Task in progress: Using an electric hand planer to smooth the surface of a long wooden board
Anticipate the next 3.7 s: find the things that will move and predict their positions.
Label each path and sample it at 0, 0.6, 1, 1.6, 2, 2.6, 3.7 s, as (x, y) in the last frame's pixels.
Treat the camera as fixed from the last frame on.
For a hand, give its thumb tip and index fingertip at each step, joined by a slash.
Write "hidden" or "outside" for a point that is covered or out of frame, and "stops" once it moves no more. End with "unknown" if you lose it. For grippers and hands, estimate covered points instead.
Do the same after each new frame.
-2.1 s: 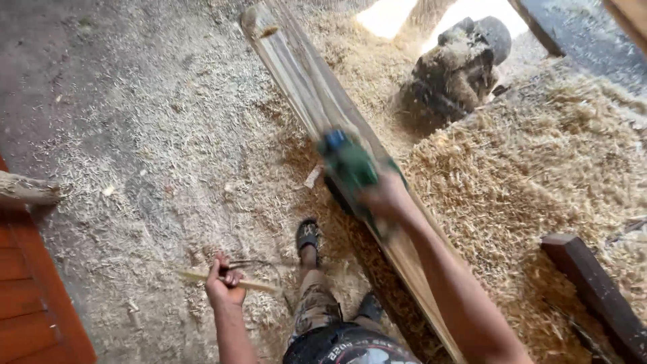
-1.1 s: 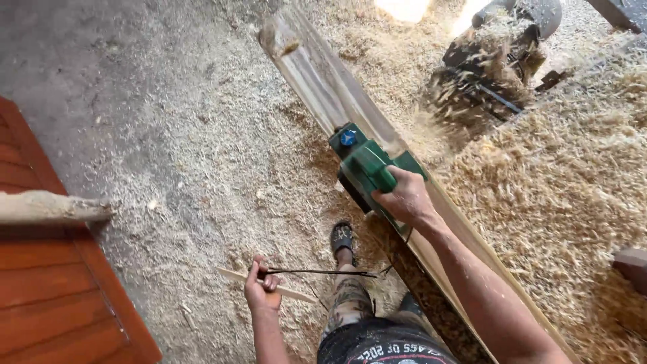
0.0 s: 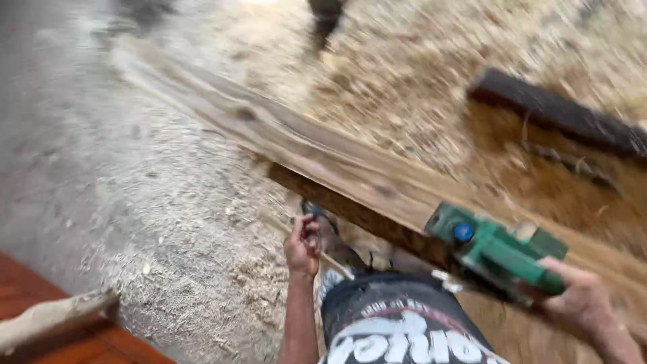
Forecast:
green electric hand planer: (495, 253) (445, 221) (351, 166) (250, 118) (198, 97) (205, 101) (428, 212)
thin wooden stick: (306, 246) (283, 261) (245, 268) (199, 257) (170, 248) (214, 320) (346, 148)
black power cord: hidden (342, 257) (304, 248) (262, 237) (240, 227) hidden (371, 272)
left hand: (298, 223)/(308, 221) (269, 236)/(273, 238) (224, 251)/(230, 250) (180, 243)/(183, 242) (152, 234)/(156, 233) (218, 298)/(214, 300) (328, 134)/(361, 147)
right hand: (518, 291)/(528, 287) (463, 250)/(471, 243) (361, 191)/(369, 181) (258, 138)/(266, 131) (194, 111)/(210, 106) (195, 102)/(202, 101) (375, 252)/(389, 225)

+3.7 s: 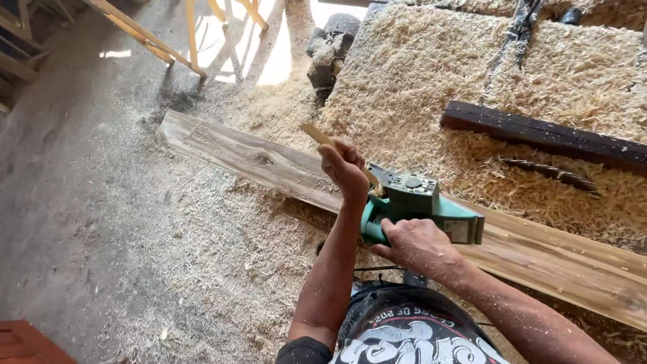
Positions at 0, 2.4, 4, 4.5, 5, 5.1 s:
green electric hand planer: (417, 209) hidden (219, 122) (160, 102) (304, 158) (312, 162)
thin wooden stick: (339, 155) (289, 146) (222, 290) (255, 291) (287, 292) (271, 265)
black power cord: (374, 269) (374, 269) (302, 266) (348, 251) (397, 236) (366, 211)
left hand: (323, 144)/(351, 154) (287, 149)/(297, 153) (227, 280)/(232, 292) unknown

